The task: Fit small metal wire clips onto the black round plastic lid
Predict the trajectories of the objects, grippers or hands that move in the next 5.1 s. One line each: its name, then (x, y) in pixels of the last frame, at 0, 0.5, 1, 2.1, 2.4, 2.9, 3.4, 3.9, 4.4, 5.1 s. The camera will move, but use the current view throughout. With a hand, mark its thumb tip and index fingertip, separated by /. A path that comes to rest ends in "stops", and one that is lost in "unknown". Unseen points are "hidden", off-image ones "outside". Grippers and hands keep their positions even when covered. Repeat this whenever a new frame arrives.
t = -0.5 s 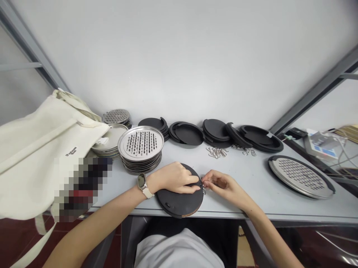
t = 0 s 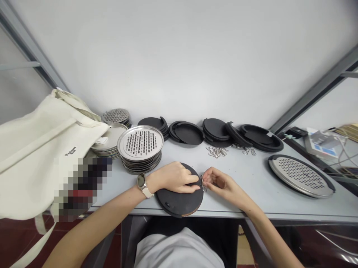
right hand: (205, 183)/(204, 181) (204, 182)/(205, 185) (204, 184)/(200, 178) (207, 195)/(199, 181) stops

